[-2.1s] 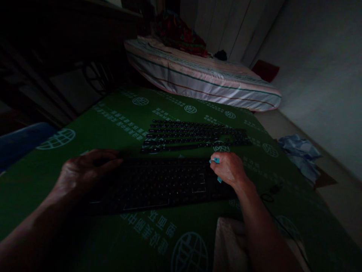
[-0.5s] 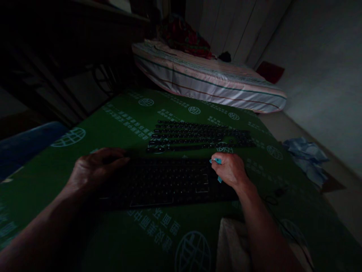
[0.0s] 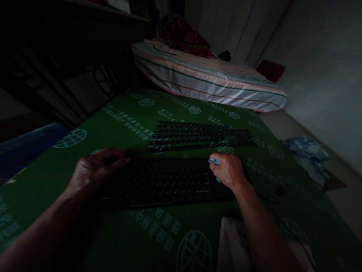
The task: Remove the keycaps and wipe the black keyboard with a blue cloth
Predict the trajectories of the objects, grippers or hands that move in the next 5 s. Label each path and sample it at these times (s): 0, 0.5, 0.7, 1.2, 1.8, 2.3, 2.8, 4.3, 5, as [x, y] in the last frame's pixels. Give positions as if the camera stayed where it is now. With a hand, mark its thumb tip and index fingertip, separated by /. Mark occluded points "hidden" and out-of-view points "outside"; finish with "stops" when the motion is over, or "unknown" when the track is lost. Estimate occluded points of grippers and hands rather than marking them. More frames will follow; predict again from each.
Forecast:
small blue cleaning tool: [216, 164] [219, 164] [222, 163] [228, 160] [218, 163] [218, 164] [226, 161] [222, 161] [223, 160]
right hand: [213, 161]/[211, 164] [217, 162]/[215, 163] [218, 161]/[215, 162] [224, 159]/[220, 160] [216, 162]/[213, 163] [216, 162]/[213, 164] [222, 159]/[218, 160] [220, 161]/[219, 162] [219, 160]/[218, 162]

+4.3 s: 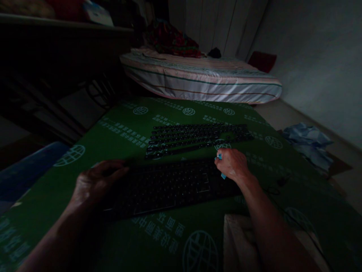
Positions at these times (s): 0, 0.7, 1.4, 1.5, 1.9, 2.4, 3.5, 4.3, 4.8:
small blue cleaning tool: [221, 159] [221, 158] [224, 158] [228, 156] [228, 157] [226, 158] [226, 158] [224, 159] [221, 160]

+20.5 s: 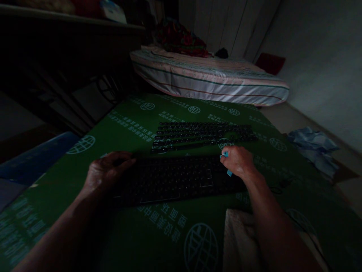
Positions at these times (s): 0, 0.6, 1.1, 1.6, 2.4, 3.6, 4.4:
small blue cleaning tool: [226, 157] [234, 154] [232, 156] [222, 153] [134, 178] stops
left hand: [135, 161]/[133, 160] [135, 161]/[133, 161] [130, 161]/[134, 160] [118, 167]/[125, 167] [115, 181]/[126, 174] [116, 186]/[129, 169] [115, 185]/[129, 168]
right hand: [225, 157]/[224, 157] [230, 155]/[230, 156] [225, 155]/[225, 156] [211, 150]/[213, 150] [128, 178]/[129, 180] [126, 177]/[126, 175] [129, 174]/[131, 176]

